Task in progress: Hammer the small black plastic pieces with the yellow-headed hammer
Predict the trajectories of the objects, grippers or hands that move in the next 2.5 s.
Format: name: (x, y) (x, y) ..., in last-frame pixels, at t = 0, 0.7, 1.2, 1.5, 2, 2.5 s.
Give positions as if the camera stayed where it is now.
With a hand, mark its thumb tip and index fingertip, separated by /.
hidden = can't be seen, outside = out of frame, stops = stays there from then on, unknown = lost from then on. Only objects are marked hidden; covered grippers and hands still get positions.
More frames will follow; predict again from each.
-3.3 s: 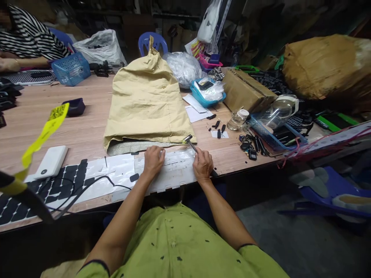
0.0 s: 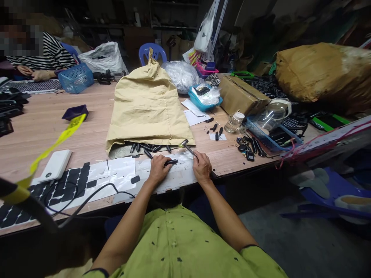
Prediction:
yellow-headed hammer: (193, 154) (188, 168) (186, 167) (196, 156) (194, 156) (192, 156)
small black plastic piece: (172, 162) (172, 163) (173, 162) (173, 163) (175, 186) hidden
left hand: (170, 164)/(171, 161) (171, 164)/(172, 161) (172, 165)/(173, 162) (172, 165)/(173, 162) (174, 188)/(176, 185) (175, 176)/(173, 176)
right hand: (196, 157)/(192, 152) (190, 170)/(185, 165) (189, 169)/(183, 164) (198, 159)/(195, 154) (195, 158)/(193, 154) (194, 159)/(191, 154)

